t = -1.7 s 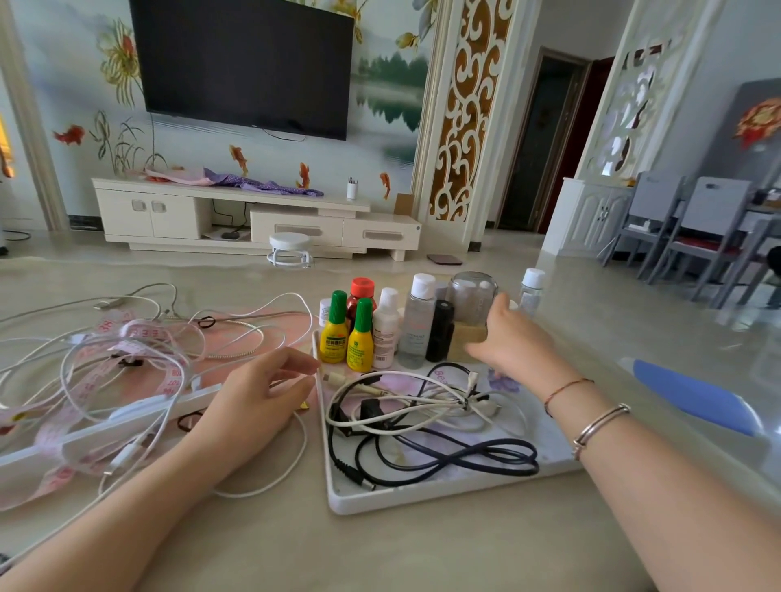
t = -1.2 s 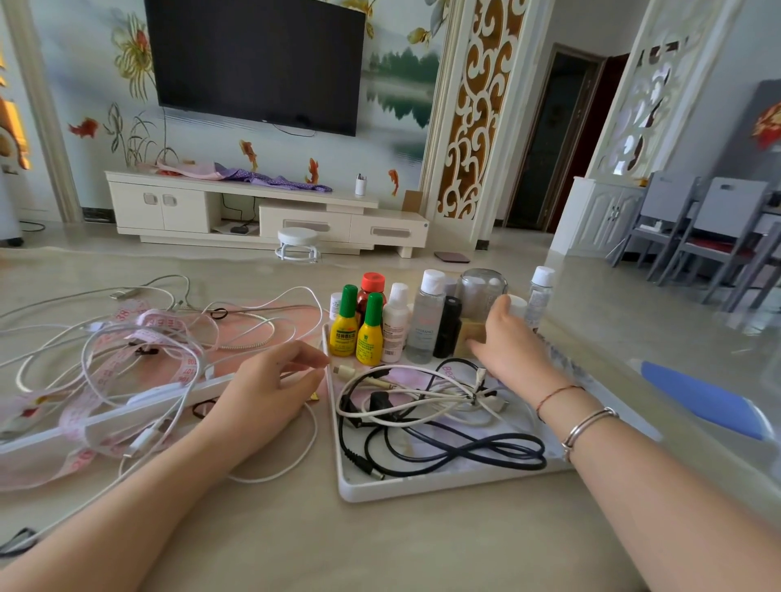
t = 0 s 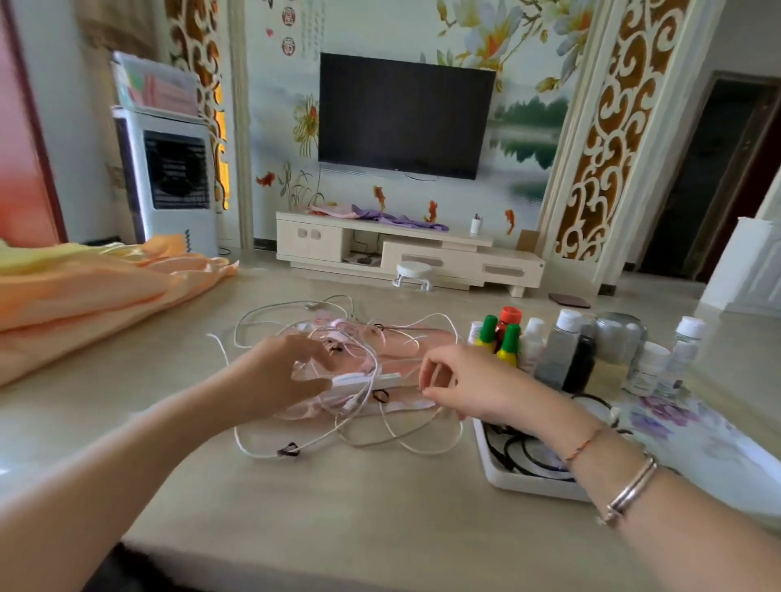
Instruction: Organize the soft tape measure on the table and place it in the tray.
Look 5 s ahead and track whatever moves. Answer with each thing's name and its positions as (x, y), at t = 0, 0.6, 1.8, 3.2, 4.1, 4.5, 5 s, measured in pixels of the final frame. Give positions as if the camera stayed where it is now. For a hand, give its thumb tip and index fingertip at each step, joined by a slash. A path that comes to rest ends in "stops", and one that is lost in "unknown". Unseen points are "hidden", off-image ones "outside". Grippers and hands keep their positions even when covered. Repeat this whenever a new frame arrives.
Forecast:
pink soft tape measure: (342, 348) (331, 342) (328, 324) (336, 281) (371, 319) (369, 125) outside
left hand: (329, 386)/(335, 373) (345, 396)/(343, 388) (326, 355)/(331, 350) (246, 288)/(230, 315) (334, 278)/(338, 309) (314, 79)/(315, 126) outside/(277, 69)
right hand: (423, 389)/(422, 388) (389, 395)/(382, 388) (368, 254)/(349, 270) (397, 285)/(423, 295) (346, 275)/(357, 296) (404, 153)/(408, 219) outside

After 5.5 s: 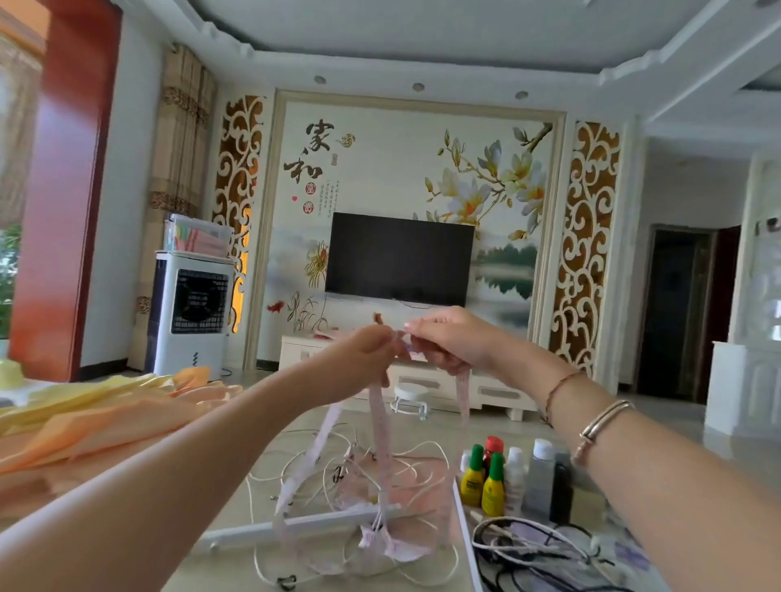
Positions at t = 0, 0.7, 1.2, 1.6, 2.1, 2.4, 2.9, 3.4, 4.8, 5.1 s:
pink soft tape measure: (379, 409) (356, 391) (344, 451) (348, 483) (341, 434) (344, 452) (344, 464) (335, 451) (328, 531) (321, 538)
left hand: (401, 344)/(406, 361) (300, 407)/(305, 420) (355, 418)/(363, 443) (372, 445)/(381, 463) (281, 438)/(292, 442) (328, 447)/(344, 444) (327, 449)/(329, 468) (273, 456)/(291, 462) (308, 529)/(353, 463) (338, 492)/(348, 496)
right hand: (401, 328)/(415, 355) (408, 382)/(403, 393) (366, 444)/(378, 451) (370, 449)/(374, 451) (391, 438)/(383, 445) (366, 440)/(366, 439) (371, 459)/(378, 456) (378, 455)/(370, 440) (402, 540)/(383, 542) (394, 548)/(390, 545)

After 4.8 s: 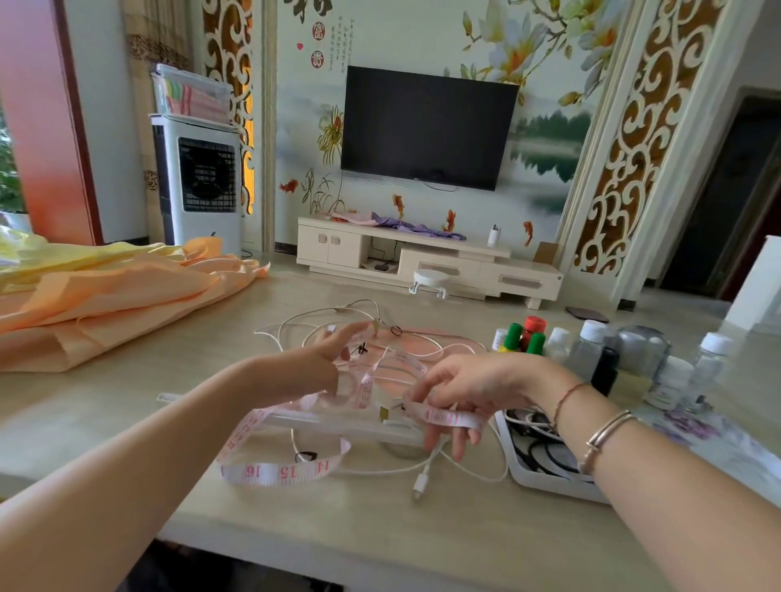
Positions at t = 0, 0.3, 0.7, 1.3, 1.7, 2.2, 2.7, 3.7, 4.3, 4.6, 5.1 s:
pink soft tape measure: (354, 397) (346, 403) (365, 412) (372, 411) (375, 414) (370, 415) (359, 425) (294, 363) (405, 192) (396, 133) (379, 257)
left hand: (332, 393)/(380, 333) (364, 361)/(375, 365) (334, 270)/(354, 305) (421, 305)/(432, 304) (428, 282)/(446, 304) (423, 300)/(436, 341) (440, 339)/(438, 348) (342, 257)/(342, 287) (334, 192)/(336, 227) (376, 100)/(372, 185) (309, 165)/(334, 164)
right hand: (434, 409)/(413, 409) (425, 415)/(419, 412) (430, 299)/(447, 317) (438, 279)/(430, 272) (419, 282)/(421, 278) (427, 295)/(417, 283) (442, 295)/(427, 286) (388, 348)/(397, 309) (487, 207)/(457, 243) (372, 245)/(350, 270) (373, 309)/(386, 327)

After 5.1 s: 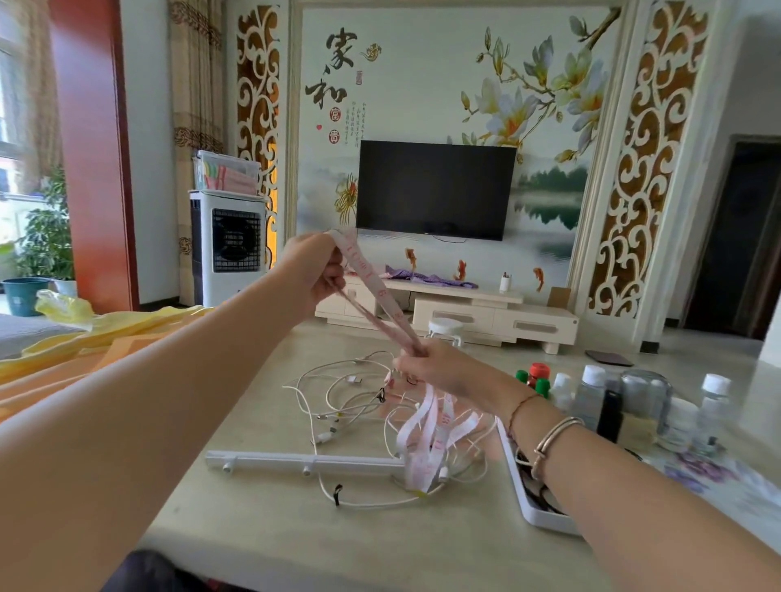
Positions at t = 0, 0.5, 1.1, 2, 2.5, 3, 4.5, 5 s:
pink soft tape measure: (393, 317) (390, 323) (389, 329) (391, 382) (436, 363) (509, 373) (715, 449) (709, 462)
left hand: (336, 249)/(355, 247) (307, 267)/(319, 256) (314, 262)/(319, 257) (421, 362)/(427, 369) (445, 299)/(447, 291) (488, 314)/(488, 305) (713, 454)/(701, 423) (694, 467)/(686, 453)
right hand: (390, 361)/(401, 376) (399, 351)/(424, 382) (411, 364)/(418, 385) (438, 347)/(452, 348) (431, 384)/(428, 360) (498, 378)/(516, 412) (714, 437)/(701, 434) (709, 445)/(727, 433)

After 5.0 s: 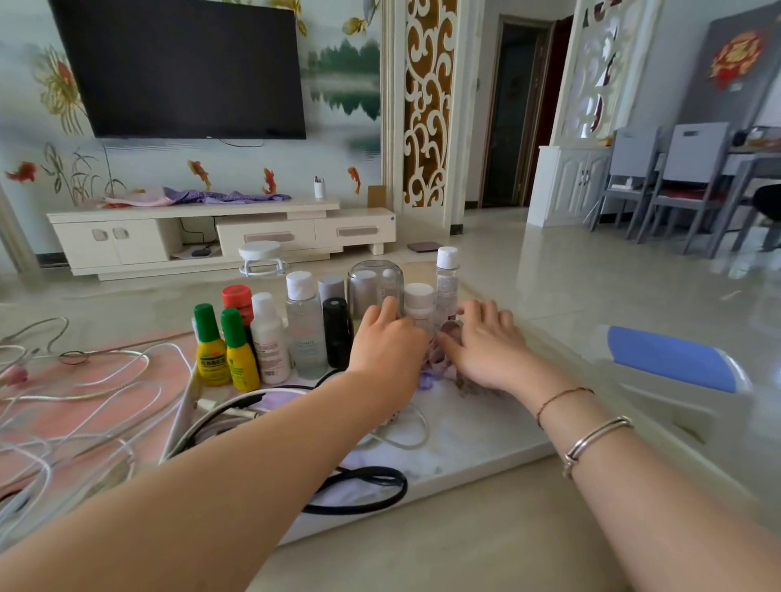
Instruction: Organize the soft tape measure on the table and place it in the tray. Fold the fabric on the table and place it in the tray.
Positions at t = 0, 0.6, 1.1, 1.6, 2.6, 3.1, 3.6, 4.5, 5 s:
pink soft tape measure: (442, 348) (454, 357) (450, 346) (463, 340) (453, 342) (456, 346) (454, 345) (441, 365) hidden
left hand: (426, 360)/(422, 345) (440, 368)/(422, 349) (439, 358)/(419, 348) (457, 344)/(431, 337) (429, 360)/(435, 336) (439, 361)/(437, 345) (439, 363)/(439, 354) (66, 342)/(100, 343) outside
right hand: (439, 330)/(459, 309) (474, 360)/(465, 357) (469, 354)/(460, 340) (465, 352)/(486, 344) (473, 344)/(467, 348) (476, 345)/(456, 339) (467, 343)/(446, 343) (247, 370)/(229, 364) outside

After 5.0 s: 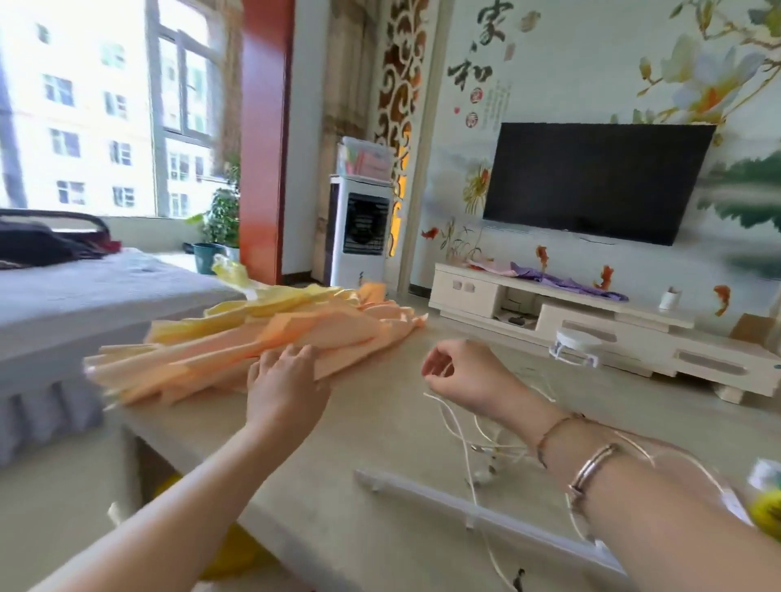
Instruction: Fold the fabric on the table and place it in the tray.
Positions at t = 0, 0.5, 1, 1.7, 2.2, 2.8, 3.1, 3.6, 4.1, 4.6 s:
peach fabric piece: (305, 344) (296, 345) (306, 345) (450, 407) (570, 430) (576, 447) (539, 424) (575, 222) (512, 436) (503, 494)
left hand: (323, 368)/(320, 344) (294, 354)/(296, 351) (334, 371)/(351, 365) (509, 448)/(468, 368) (558, 374)/(570, 376) (592, 396)/(565, 390) (469, 340)/(456, 344) (472, 210)/(472, 187) (398, 406)/(383, 391) (376, 387)/(362, 390)
right hand: (429, 377)/(423, 378) (348, 361)/(337, 362) (350, 372)/(348, 350) (568, 368)/(581, 375) (660, 312)/(704, 325) (764, 429)/(747, 427) (660, 360)/(623, 363) (737, 239)/(710, 183) (671, 460)/(676, 481) (667, 491)/(671, 508)

